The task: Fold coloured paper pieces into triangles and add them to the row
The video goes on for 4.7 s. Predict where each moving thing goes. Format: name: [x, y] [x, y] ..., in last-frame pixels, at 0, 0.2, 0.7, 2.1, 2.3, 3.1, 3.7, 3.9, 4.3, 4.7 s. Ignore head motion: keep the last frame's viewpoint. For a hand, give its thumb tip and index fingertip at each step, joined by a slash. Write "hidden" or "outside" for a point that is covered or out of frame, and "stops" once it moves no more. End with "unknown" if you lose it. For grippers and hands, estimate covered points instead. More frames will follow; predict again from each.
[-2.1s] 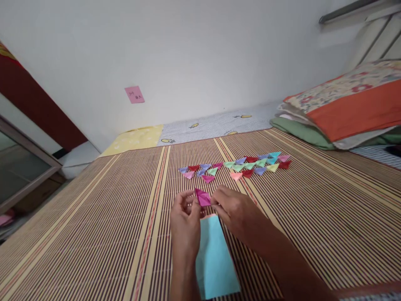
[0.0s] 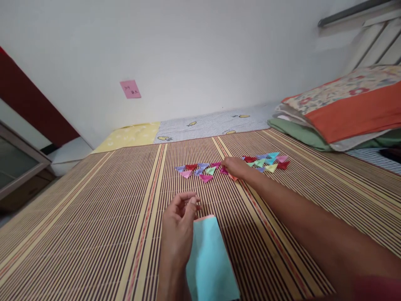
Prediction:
light blue paper sheet: [209, 261] [209, 261] [197, 265] [217, 208] [215, 199] [210, 186] [205, 189] [210, 196] [208, 195] [201, 194]
left hand: [195, 195]/[196, 196] [177, 194]/[178, 193] [142, 202]/[147, 198] [197, 202]/[196, 198] [192, 198]/[192, 202] [187, 198]/[184, 207] [200, 196]/[192, 193] [206, 197]/[201, 203] [211, 198]/[204, 203] [203, 196]/[198, 199]
right hand: [221, 170]/[220, 164] [221, 167]/[220, 166] outside/[193, 290] [231, 191]/[227, 187] [230, 194]/[230, 198] [233, 193]/[236, 204] [224, 194]/[229, 175] [226, 192]/[226, 183] [226, 193]/[229, 194] [233, 201]/[221, 186]

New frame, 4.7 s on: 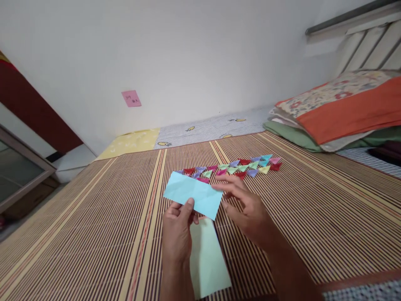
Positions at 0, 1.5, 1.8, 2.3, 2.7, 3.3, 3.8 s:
light blue paper sheet: [193, 195] [225, 223] [215, 211] [197, 197] [203, 196] [203, 196] [210, 208]
left hand: [197, 197]/[194, 200] [206, 197]/[213, 205] [205, 200]/[202, 210] [196, 198]/[193, 202] [201, 198]/[203, 198] [207, 201]/[206, 201] [208, 204]/[205, 208]
right hand: [223, 201]/[213, 188] [229, 200]/[229, 206] [226, 203]/[216, 196] [210, 209]/[208, 212] [215, 200]/[217, 203] [220, 193]/[220, 184] [213, 204]/[216, 209]

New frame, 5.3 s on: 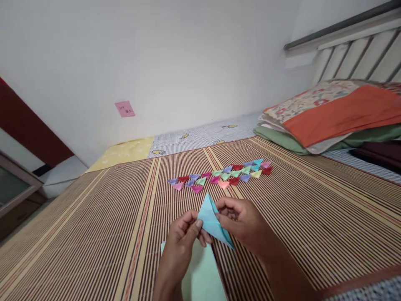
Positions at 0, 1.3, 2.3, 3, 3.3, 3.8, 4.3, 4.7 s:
light blue paper sheet: [212, 221] [202, 209] [208, 227] [212, 225] [216, 226] [204, 228] [196, 220] [197, 225]
left hand: [205, 218]/[208, 227] [198, 212]/[199, 218] [190, 208]/[197, 206] [203, 214]/[203, 233] [207, 216]/[209, 232] [196, 210]/[199, 218] [188, 207]/[187, 213] [191, 208]/[191, 216]
right hand: [214, 216]/[212, 218] [210, 218]/[211, 223] [209, 216]/[200, 219] [209, 215]/[208, 206] [208, 216]/[208, 217] [210, 212]/[194, 208] [205, 211]/[205, 217] [200, 213]/[203, 219]

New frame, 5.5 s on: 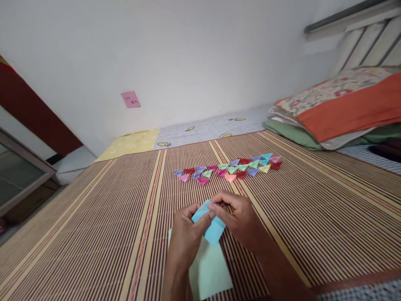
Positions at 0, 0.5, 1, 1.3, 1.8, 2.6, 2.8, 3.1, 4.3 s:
light blue paper sheet: [212, 225] [214, 219] [206, 209] [209, 212] [210, 209] [203, 213] [203, 212] [200, 213] [206, 214]
left hand: [218, 212]/[209, 222] [218, 213]/[209, 217] [207, 202]/[207, 208] [202, 201]/[202, 216] [208, 201]/[208, 214] [199, 198]/[199, 204] [199, 198]/[197, 204] [196, 198]/[194, 204] [201, 205]/[202, 201]
right hand: [211, 204]/[212, 211] [214, 198]/[218, 209] [210, 207]/[220, 217] [215, 201]/[228, 216] [212, 204]/[223, 212] [209, 201]/[218, 216] [210, 202]/[219, 216] [209, 215]/[210, 213] [213, 199]/[217, 210]

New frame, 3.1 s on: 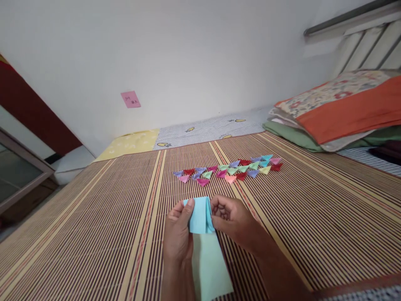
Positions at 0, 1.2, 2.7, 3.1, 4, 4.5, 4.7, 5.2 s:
light blue paper sheet: [200, 215] [206, 215] [204, 221] [204, 222] [204, 225] [204, 225] [208, 226] [215, 220]
left hand: [196, 199]/[194, 205] [202, 207]/[202, 202] [208, 210]/[205, 214] [204, 207]/[200, 210] [204, 207]/[196, 210] [205, 205]/[193, 193] [209, 206]/[199, 192] [217, 211]/[207, 197]
right hand: [210, 216]/[210, 214] [213, 201]/[218, 212] [209, 209]/[215, 219] [208, 209]/[215, 221] [208, 210]/[217, 220] [206, 206]/[207, 214] [209, 203]/[212, 213] [221, 197]/[219, 204]

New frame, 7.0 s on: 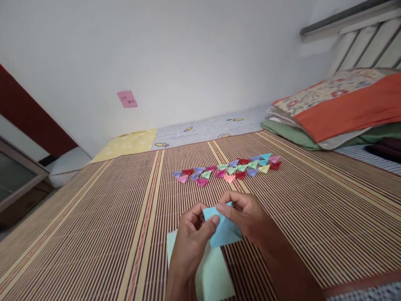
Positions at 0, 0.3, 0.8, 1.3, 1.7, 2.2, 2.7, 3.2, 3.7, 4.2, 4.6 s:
light blue paper sheet: [222, 227] [222, 226] [202, 196] [216, 202] [214, 209] [204, 210] [193, 210] [192, 207] [200, 205] stops
left hand: [221, 216]/[214, 224] [216, 215]/[211, 226] [203, 203]/[200, 207] [216, 208]/[213, 207] [209, 209]/[207, 217] [191, 198]/[205, 207] [193, 202]/[191, 206] [190, 201]/[192, 204] [197, 201]/[199, 204] [204, 202]/[203, 203] [203, 202]/[203, 202]
right hand: [216, 207]/[221, 215] [222, 199]/[222, 197] [209, 205]/[213, 210] [217, 204]/[221, 211] [214, 212]/[220, 218] [216, 207]/[208, 210] [201, 213]/[194, 215] [203, 212]/[196, 215] [206, 204]/[208, 212] [209, 203]/[211, 211] [210, 201]/[211, 212]

